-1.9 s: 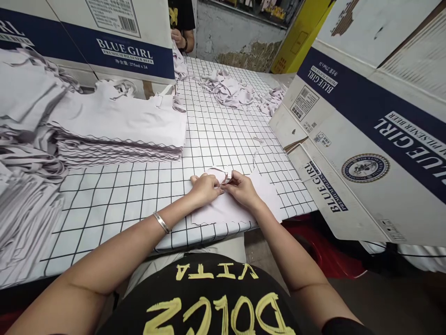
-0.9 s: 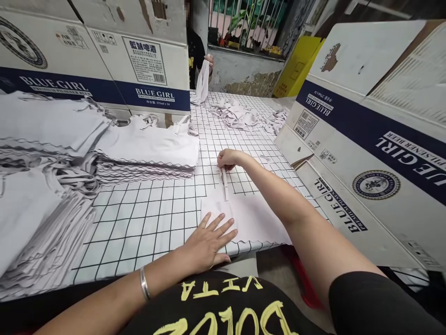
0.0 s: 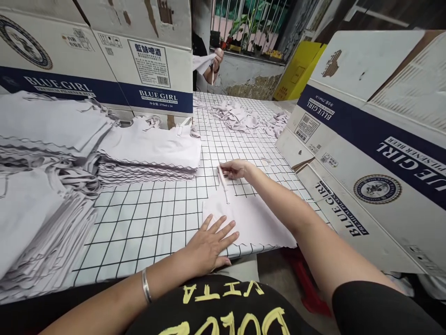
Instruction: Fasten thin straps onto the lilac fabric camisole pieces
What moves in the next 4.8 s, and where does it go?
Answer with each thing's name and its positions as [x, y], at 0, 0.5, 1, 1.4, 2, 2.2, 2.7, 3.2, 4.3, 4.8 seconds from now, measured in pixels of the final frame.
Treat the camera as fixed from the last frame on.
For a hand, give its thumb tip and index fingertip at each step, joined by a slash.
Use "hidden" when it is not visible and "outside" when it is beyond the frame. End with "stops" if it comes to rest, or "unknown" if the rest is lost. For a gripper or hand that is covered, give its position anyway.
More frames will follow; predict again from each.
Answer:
lilac camisole with thin straps: [245, 222] [255, 218] [241, 219] [251, 218] [263, 225] [258, 226] [249, 229] [247, 230] [273, 233] [190, 95]
left hand: [233, 264]/[240, 235] [263, 227]/[261, 219] [275, 173]/[272, 172] [293, 144]/[292, 143] [288, 181]/[289, 178] [269, 199]/[262, 197] [261, 213]/[257, 212] [264, 212]/[260, 214] [221, 217]/[208, 216] [125, 78]/[125, 75]
right hand: [219, 165]/[222, 168] [278, 161]/[284, 165] [249, 221]/[248, 213] [253, 219]/[251, 212] [296, 194]/[293, 196] [292, 196]/[289, 195] [273, 199]/[273, 200] [269, 208]/[269, 210] unknown

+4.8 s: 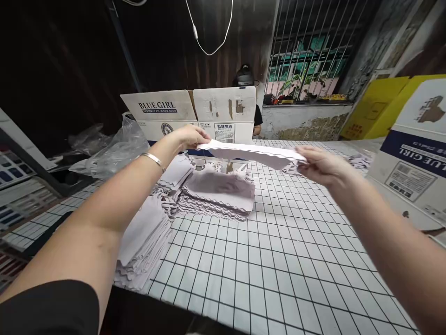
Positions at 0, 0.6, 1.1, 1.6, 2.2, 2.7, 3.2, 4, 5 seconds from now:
lilac camisole with thin straps: [251, 154] [221, 188] stops
lilac camisole with thin straps: hidden hidden [300, 173] [314, 240] [314, 272] [313, 265] [308, 264] [366, 298] [349, 268]
left hand: [210, 147]/[211, 145] [212, 177]/[207, 170] [229, 184]/[233, 167] [277, 260]/[281, 248] [298, 261]/[299, 267] [299, 254]/[292, 245] [296, 234]/[291, 238] [341, 286]/[327, 277] [310, 237]/[309, 233]
right hand: [295, 155]/[295, 154] [241, 201]/[246, 199] [297, 178]/[298, 177] [304, 305]/[292, 284] [353, 265]/[345, 259] [339, 244]/[333, 247] [340, 247]/[344, 247] [425, 317]/[423, 314] [405, 288]/[411, 300]

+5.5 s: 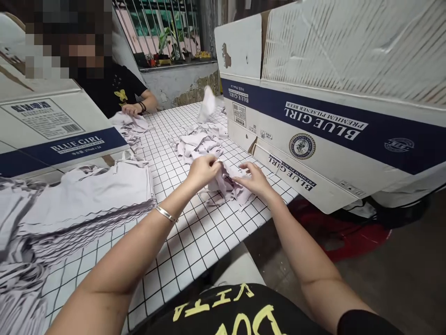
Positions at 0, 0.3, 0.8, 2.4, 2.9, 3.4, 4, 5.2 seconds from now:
lilac camisole with thin straps: [226, 186] [212, 166] [199, 145] [242, 241] [214, 212] [201, 163] [212, 205] [217, 220]
left hand: [219, 165]/[218, 170] [201, 129]/[201, 133] [146, 137]/[146, 133] [202, 211]/[219, 211] [157, 242]/[153, 246] [131, 161]/[132, 162] [166, 235]/[178, 230] [202, 218]/[201, 214]
right hand: [236, 177]/[240, 170] [216, 153]/[219, 146] [241, 138]/[242, 131] unknown

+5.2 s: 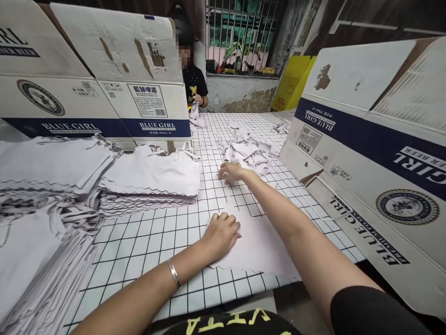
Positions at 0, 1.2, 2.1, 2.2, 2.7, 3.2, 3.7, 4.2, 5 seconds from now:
lilac camisole with thin straps: [254, 244] [260, 243] [259, 246] [258, 248] [258, 255] [266, 243] [252, 248] [246, 242] [245, 244]
left hand: [241, 235]/[239, 230] [242, 235]/[237, 233] [244, 230]/[240, 234] [240, 215]/[245, 227] [241, 212]/[248, 211] [232, 196]/[234, 197] [230, 215]/[227, 221] [227, 231]/[225, 230] [229, 226]/[228, 228]
right hand: [225, 184]/[223, 179] [234, 164]/[237, 164] [250, 163]/[250, 162] [256, 194]/[250, 189] [247, 233]/[246, 226] [258, 267]/[258, 282] [266, 221]/[264, 220] [246, 216]/[248, 216] [229, 218]/[230, 219]

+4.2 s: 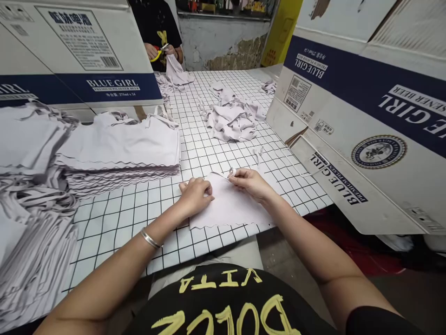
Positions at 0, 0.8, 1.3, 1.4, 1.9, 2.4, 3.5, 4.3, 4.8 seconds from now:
left hand: [212, 196]/[210, 195] [214, 191]/[214, 193] [213, 189]/[214, 193] [213, 190]/[213, 194] [211, 190]/[211, 193] [211, 189]/[212, 193] [212, 239]/[218, 219] [256, 158]/[255, 162] [259, 159]/[259, 162]
right hand: [228, 179]/[231, 179] [212, 184]/[214, 184] [210, 185]/[213, 187] [210, 186]/[213, 188] [213, 183]/[215, 184] [209, 185]/[210, 186] [203, 156]/[206, 153] [247, 207]/[247, 204] [259, 166]/[252, 169]

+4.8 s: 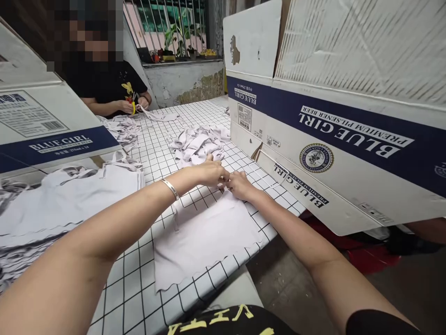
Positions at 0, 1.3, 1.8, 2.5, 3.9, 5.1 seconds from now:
left hand: [221, 183]/[223, 186] [228, 200]/[233, 200] [225, 193]/[228, 197] [225, 189]/[230, 191] [211, 199]/[208, 199] [214, 218]/[210, 224]
right hand: [229, 187]/[223, 192] [234, 218]/[233, 215] [260, 232]/[257, 235] [271, 243]/[264, 230] [244, 199]/[243, 194] [207, 215]/[216, 206]

